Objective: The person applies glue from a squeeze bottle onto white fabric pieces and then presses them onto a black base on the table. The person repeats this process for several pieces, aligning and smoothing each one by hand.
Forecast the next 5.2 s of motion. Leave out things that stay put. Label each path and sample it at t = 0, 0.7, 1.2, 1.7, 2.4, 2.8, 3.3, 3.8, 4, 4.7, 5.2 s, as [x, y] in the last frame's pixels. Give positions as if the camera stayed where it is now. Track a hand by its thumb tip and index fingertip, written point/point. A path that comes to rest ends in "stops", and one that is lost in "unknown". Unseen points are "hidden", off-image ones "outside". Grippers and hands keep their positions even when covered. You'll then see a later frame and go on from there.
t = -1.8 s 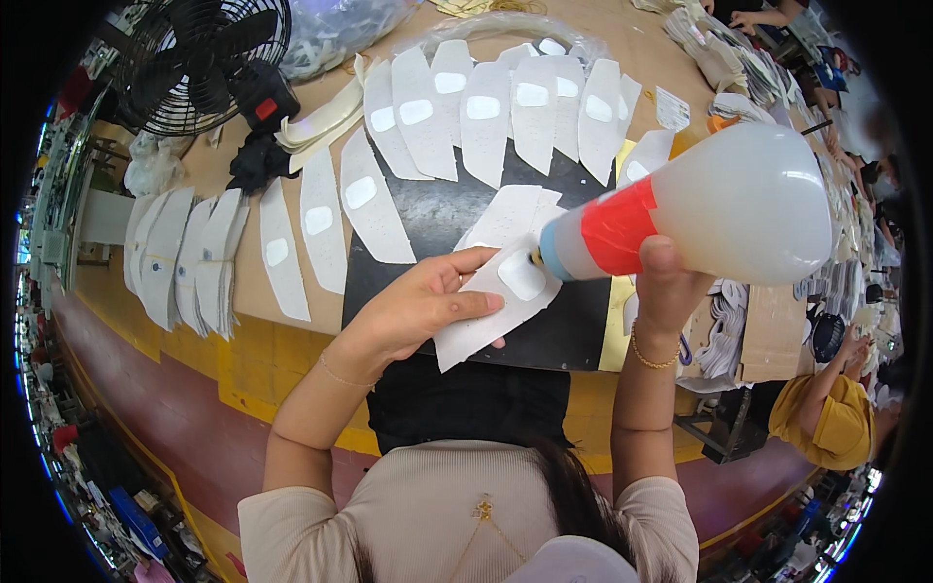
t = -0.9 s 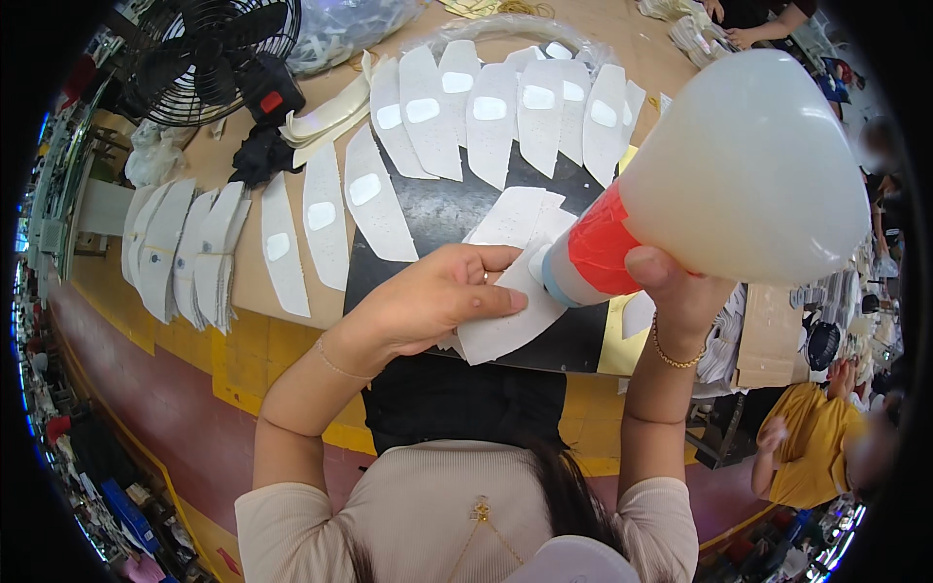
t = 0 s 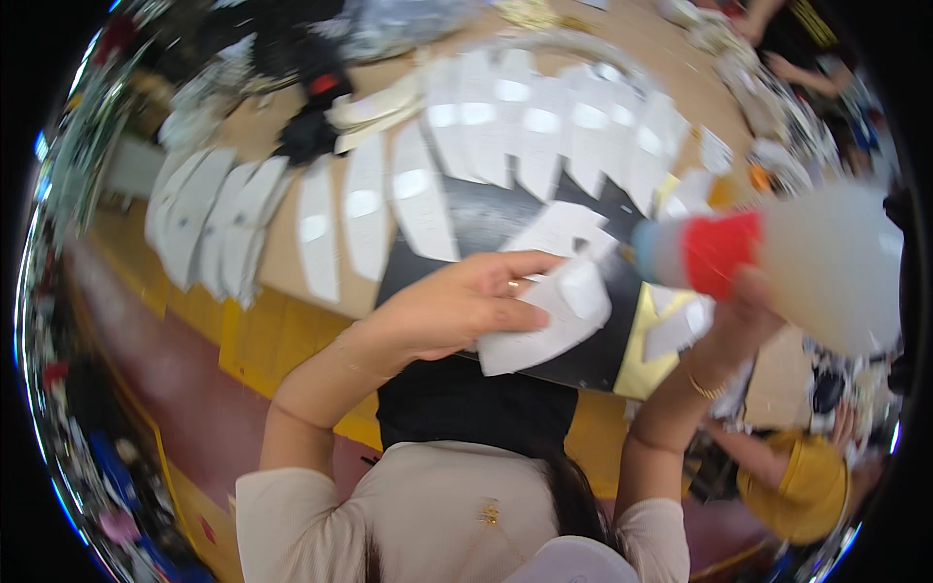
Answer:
glue squeeze bottle with red tape: [780, 259] [783, 271] [766, 284] [727, 255] [729, 249] [724, 251] [807, 303] [790, 312] [790, 315] [755, 303] [745, 254]
white fabric piece with patch: [574, 291] [344, 204] stops
white fabric piece with patch: hidden [526, 271] [542, 283] [558, 292] [575, 299] [572, 283] [562, 288] [477, 140] [453, 151] stops
white fabric piece with patch: hidden hidden hidden hidden hidden hidden hidden [533, 276] [533, 276] [536, 281] [562, 285]
left hand: [546, 323]/[574, 275] [459, 283]/[442, 226] [539, 304]/[528, 262] [553, 324]/[566, 293] [562, 331]/[591, 302] [559, 322]/[588, 290] [538, 328]/[571, 273] [491, 188]/[443, 115] [488, 229]/[458, 164] [527, 305]/[524, 274] [555, 306]/[566, 274]
right hand: [766, 280]/[780, 220] [806, 299]/[798, 239] [773, 312]/[771, 247] [648, 267]/[682, 224] [635, 287]/[664, 234] [645, 313]/[683, 220] [830, 359]/[813, 263] [808, 352]/[791, 274] [808, 365]/[793, 277] [762, 336]/[741, 262] [672, 277]/[700, 225]

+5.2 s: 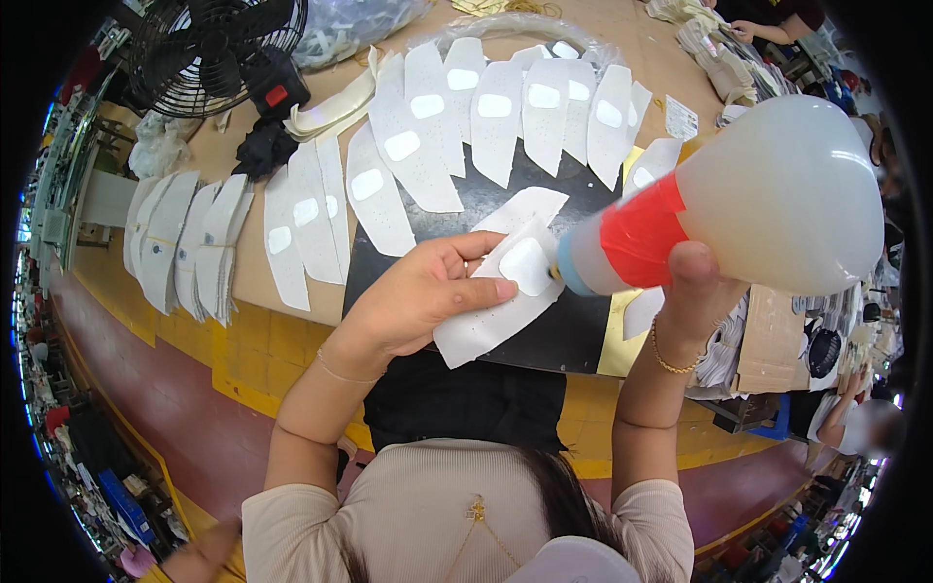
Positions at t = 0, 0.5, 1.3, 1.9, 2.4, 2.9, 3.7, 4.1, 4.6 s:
glue squeeze bottle with red tape: [717, 214] [710, 205] [698, 217] [791, 254] [781, 273] [767, 263] [704, 213] [718, 202] [724, 190]
white fabric piece with patch: [525, 268] [537, 269] [523, 266] [534, 263] [459, 95] stops
white fabric piece with patch: hidden hidden hidden hidden [488, 254] [486, 256] [528, 284] [547, 275] [554, 287]
left hand: [518, 291]/[531, 257] [518, 305]/[545, 256] [514, 297]/[545, 235] [501, 309]/[528, 232] [447, 138]/[405, 83] [483, 273]/[466, 234] [521, 309]/[535, 260] [528, 302]/[550, 251] [536, 291]/[561, 242]
right hand: [636, 246]/[665, 189] [614, 237]/[655, 184] [602, 252]/[630, 179] [807, 286]/[797, 216] [794, 305]/[783, 232] [785, 303]/[759, 218] [612, 243]/[655, 188] [608, 237]/[644, 187] [612, 245]/[644, 188]

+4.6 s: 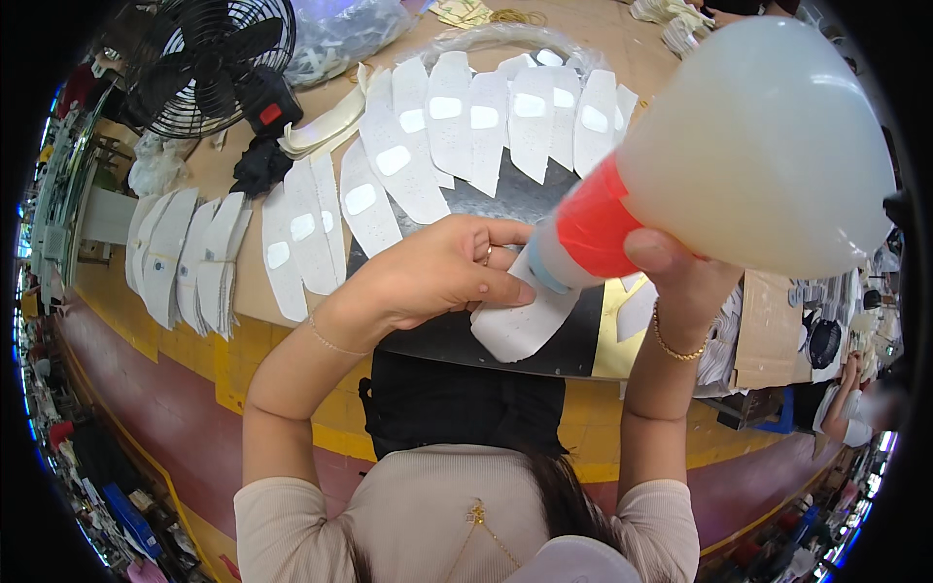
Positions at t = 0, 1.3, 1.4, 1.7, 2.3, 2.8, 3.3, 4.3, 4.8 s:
glue squeeze bottle with red tape: [697, 187] [744, 203] [740, 202] [752, 213] [723, 197] [714, 199] [773, 214] [763, 294] [769, 299]
white fabric piece with patch: [539, 291] [551, 274] [550, 273] [555, 269] [554, 276] [537, 264] [523, 269] [541, 270] [562, 182]
left hand: [522, 296]/[547, 248] [525, 304]/[549, 246] [526, 302]/[547, 243] [525, 297]/[547, 239] [532, 296]/[555, 243] [516, 286]/[533, 227] [492, 297]/[490, 253] [547, 285]/[558, 242] [519, 201]/[511, 151]
right hand: [589, 247]/[617, 190] [656, 219]/[686, 169] [670, 224]/[695, 170] [691, 243]/[712, 190] [624, 237]/[660, 188] [618, 259]/[647, 202] [751, 234]/[731, 182] [781, 325]/[739, 256] [785, 334]/[751, 270]

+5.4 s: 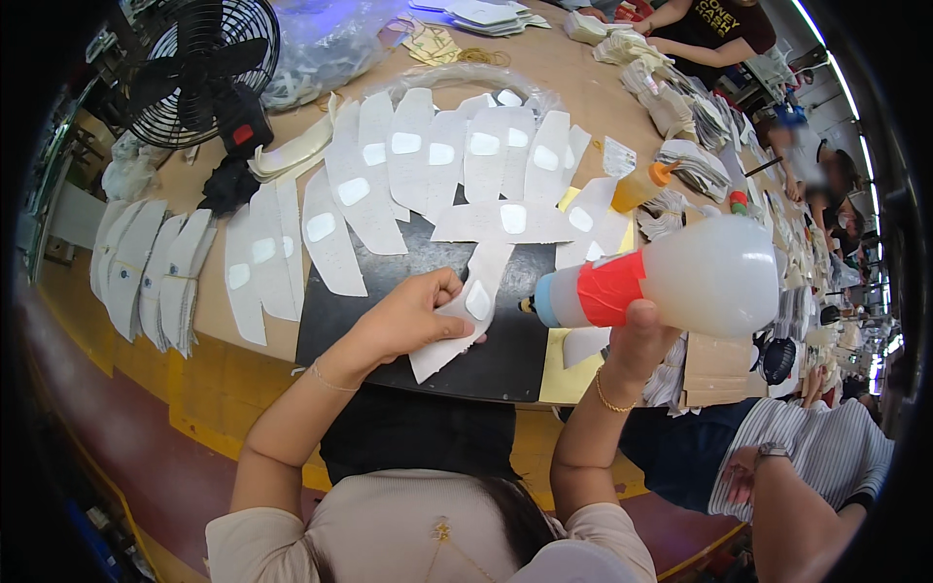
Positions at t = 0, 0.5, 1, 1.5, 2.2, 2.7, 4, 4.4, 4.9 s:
glue squeeze bottle with red tape: [659, 283] [638, 234] [641, 227] [652, 214] [655, 184] [665, 165] [650, 185] [642, 193] [670, 186]
white fabric piece with patch: [477, 300] [491, 309] [493, 300] [494, 286] [505, 288] [521, 280] [503, 269] [493, 288] [494, 266]
left hand: [474, 336]/[472, 305] [491, 335]/[506, 305] [496, 320]/[512, 296] [495, 313]/[514, 284] [494, 328]/[520, 280] [511, 324]/[534, 270] [497, 299]/[522, 263] [488, 301]/[521, 264] [476, 305]/[504, 254]
right hand: [632, 306]/[649, 260] [566, 261]/[600, 222] [561, 255]/[598, 215] [558, 243]/[595, 202] [589, 191]/[617, 156] [706, 140]/[672, 124] [576, 206]/[615, 162] [539, 238]/[579, 182] [632, 199]/[648, 172]

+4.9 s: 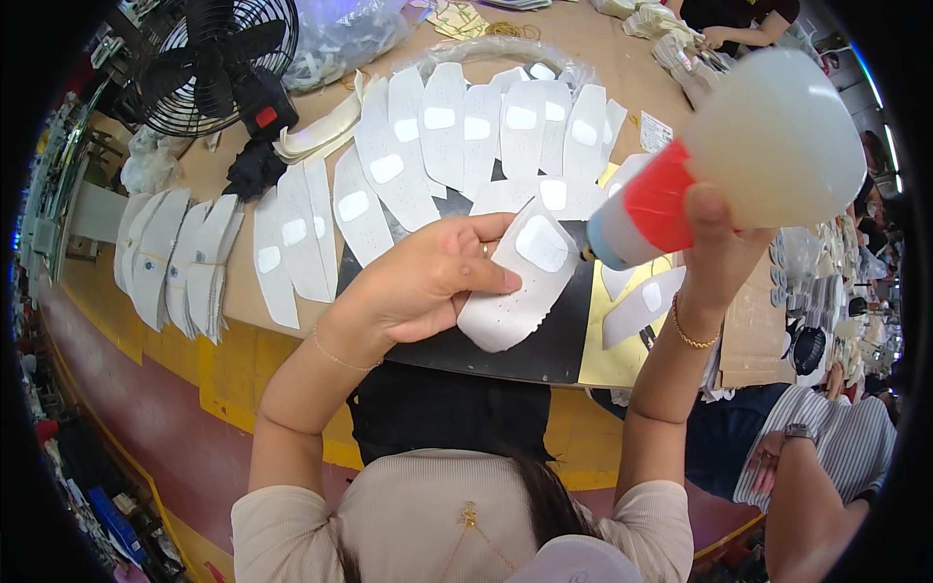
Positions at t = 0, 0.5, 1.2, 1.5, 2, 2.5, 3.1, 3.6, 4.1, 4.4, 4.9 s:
glue squeeze bottle with red tape: [722, 168] [727, 208] [776, 233] [748, 225] [733, 209] [688, 208] [690, 226] [666, 214] [682, 209] [692, 212] [703, 221]
white fabric piece with patch: [541, 245] [498, 291] [496, 300] [496, 300] [496, 300] [496, 300] [496, 300] [496, 300] [496, 300] [496, 300] hidden
crumpled black cloth: [255, 169] [255, 169] [255, 169] [255, 169] [233, 151] [534, 243] [539, 272] [543, 270] [516, 239] [523, 230] [567, 255]
left hand: [523, 285]/[550, 232] [476, 291]/[486, 242] [487, 164]/[493, 119] [266, 86]/[265, 69] [225, 163]/[210, 162] [521, 265]/[509, 240] [498, 305]/[518, 267] [533, 316]/[526, 267] [501, 282]/[479, 237] [504, 247]/[496, 194] [530, 287]/[540, 259]
right hand: [686, 180]/[698, 152] [773, 210]/[722, 182] [809, 241]/[772, 204] [778, 230]/[737, 207] [767, 209]/[734, 181] [750, 220]/[683, 172] [747, 238]/[688, 186] [721, 213]/[660, 177] [736, 212]/[677, 175] [743, 219]/[690, 180] [752, 238]/[699, 188]

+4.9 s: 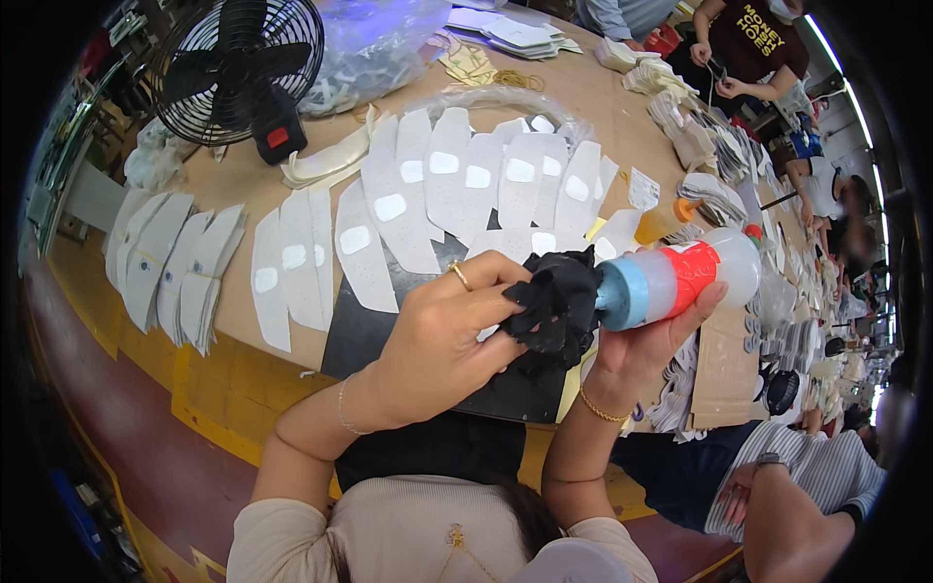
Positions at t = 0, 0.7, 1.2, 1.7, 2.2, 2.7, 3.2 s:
glue squeeze bottle with red tape: [679, 277] [675, 281] [679, 281] [689, 285] [698, 290] [707, 300] [712, 295]
crumpled black cloth: [554, 306] [533, 295] [534, 301] [514, 296] [554, 321] [549, 313] [516, 304]
left hand: [520, 334]/[532, 310] [517, 305]/[501, 286] [521, 310]/[509, 292] [497, 296]/[496, 270] [561, 320]/[563, 290] [552, 311]/[559, 292] [498, 294]/[507, 273]
right hand: [724, 292]/[678, 246] [722, 296]/[684, 245] [726, 295]/[688, 248] [739, 297]/[695, 250] [744, 310]/[706, 256] [749, 327]/[715, 263] [754, 314]/[716, 265]

